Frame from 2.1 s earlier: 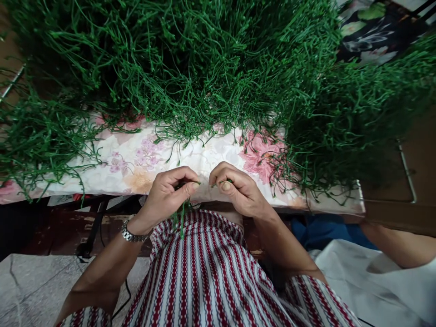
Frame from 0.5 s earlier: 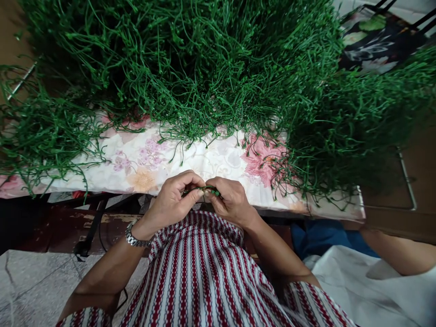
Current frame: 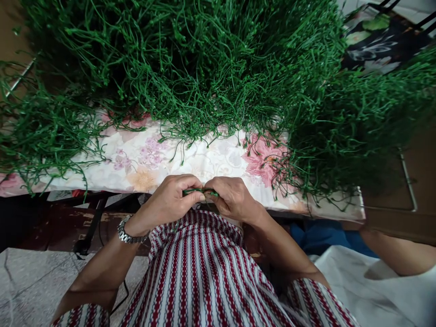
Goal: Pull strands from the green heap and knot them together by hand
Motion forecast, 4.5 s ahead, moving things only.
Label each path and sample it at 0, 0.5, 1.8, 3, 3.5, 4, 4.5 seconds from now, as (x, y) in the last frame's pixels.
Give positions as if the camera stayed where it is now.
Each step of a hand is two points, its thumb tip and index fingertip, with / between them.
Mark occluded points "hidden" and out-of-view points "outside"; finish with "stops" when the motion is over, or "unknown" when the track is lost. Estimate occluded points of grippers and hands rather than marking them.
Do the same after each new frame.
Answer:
small bunch of green strands: (200, 192) (199, 191) (189, 190) (203, 184) (200, 187) (186, 181) (204, 173)
left hand: (201, 193)/(200, 197) (205, 189)/(203, 193) (203, 169)/(195, 174) (204, 172)/(201, 177) (205, 169)/(197, 175) (198, 162)/(189, 167) (202, 161)/(199, 168)
right hand: (208, 192)/(207, 194) (214, 186)/(212, 189) (219, 180)/(214, 184) (201, 184)/(202, 186) (200, 187)/(202, 191) (216, 176)/(218, 183) (202, 174)/(200, 170)

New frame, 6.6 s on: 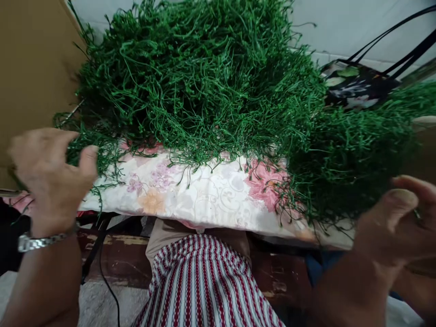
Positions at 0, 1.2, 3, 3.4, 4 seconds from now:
left hand: (101, 154)/(87, 134) (223, 171)/(229, 161) (179, 169)/(180, 172) (186, 172)/(189, 175) (182, 168)/(185, 168)
right hand: (399, 194)/(394, 175) (282, 100)/(276, 97) (254, 131)/(261, 119) (223, 162)/(218, 145) (247, 170)/(241, 161)

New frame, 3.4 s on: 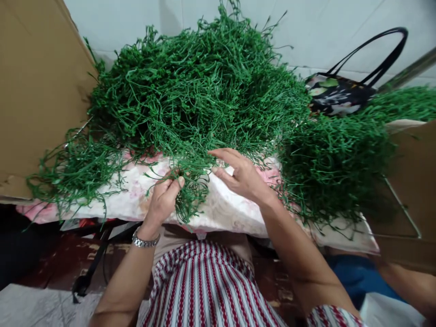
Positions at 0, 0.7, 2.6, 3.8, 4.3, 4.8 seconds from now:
bunch of green budded strands: (173, 180) (176, 180) (138, 197) (148, 199) stops
left hand: (182, 177)/(185, 180) (179, 173)/(181, 174) (134, 183)/(149, 186) (160, 193)/(164, 195) unknown
right hand: (215, 167)/(210, 152) (237, 173)/(232, 165) (239, 170)/(238, 172) (216, 163)/(214, 163) (217, 167)/(211, 163) (201, 181)/(196, 175)

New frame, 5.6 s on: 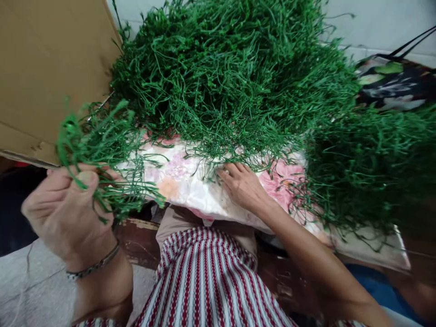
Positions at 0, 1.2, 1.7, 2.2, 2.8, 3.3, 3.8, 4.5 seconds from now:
bunch of green budded strands: (99, 163) (219, 199) (219, 204) (217, 209) (204, 221) (213, 215) (219, 227) (216, 208)
left hand: (104, 174)/(109, 168) (208, 203)/(221, 196) (212, 204)/(219, 204) (216, 209)/(222, 206) (211, 209)/(215, 213) (212, 199)/(213, 202) (213, 224)/(210, 235) (217, 197)/(217, 199)
right hand: (224, 179)/(217, 170) (225, 196)/(232, 204) (225, 206)/(229, 212) (226, 207)/(228, 214) (230, 201)/(226, 208) (216, 205)/(215, 203) (235, 230)/(232, 235) (224, 202)/(219, 195)

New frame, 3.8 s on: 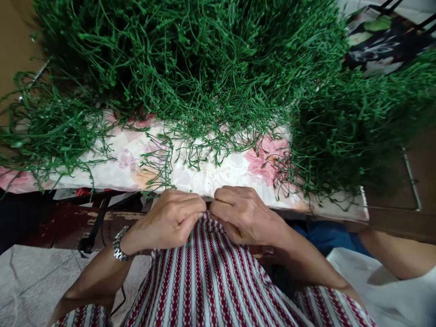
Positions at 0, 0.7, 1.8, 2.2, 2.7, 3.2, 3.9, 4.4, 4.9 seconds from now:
bunch of green budded strands: (206, 211) (201, 192) (208, 210) (207, 224) (200, 197) (193, 198) (203, 199) (179, 199) (187, 194)
left hand: (199, 209)/(197, 220) (201, 180)/(202, 182) (203, 205)/(194, 217) (207, 217)/(196, 229) (204, 189)/(203, 198) (197, 186)/(198, 194) (204, 183)/(206, 189) (185, 177)/(185, 178) (190, 174)/(189, 169)
right hand: (223, 211)/(220, 218) (209, 186)/(204, 178) (216, 207)/(216, 213) (213, 220)/(218, 227) (215, 188)/(212, 188) (246, 165)/(241, 169) (205, 189)/(208, 193) (244, 202)/(240, 208) (405, 132)/outside

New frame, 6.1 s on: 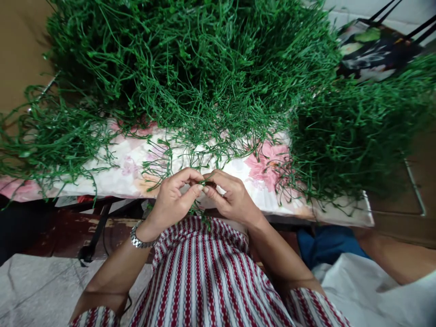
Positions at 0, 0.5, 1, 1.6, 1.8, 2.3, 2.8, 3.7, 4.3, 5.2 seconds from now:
bunch of green budded strands: (198, 198) (195, 194) (194, 199) (196, 192) (198, 191) (208, 193) (209, 192) (205, 199) (193, 208) (195, 230)
left hand: (200, 186)/(202, 183) (203, 179)/(200, 182) (196, 174)/(191, 177) (199, 171)/(195, 171) (207, 175)/(202, 174) (191, 169)/(201, 170) (205, 197)/(204, 192) (194, 190)/(197, 195) (195, 197)/(198, 203) (194, 217)/(187, 225)
right hand: (206, 187)/(202, 187) (201, 186)/(199, 189) (200, 191)/(199, 198) (208, 183)/(203, 185) (193, 192)/(197, 191) (209, 178)/(208, 180) (206, 181)/(207, 184) (205, 197)/(201, 193) (201, 202)/(203, 204) (216, 230)/(220, 232)

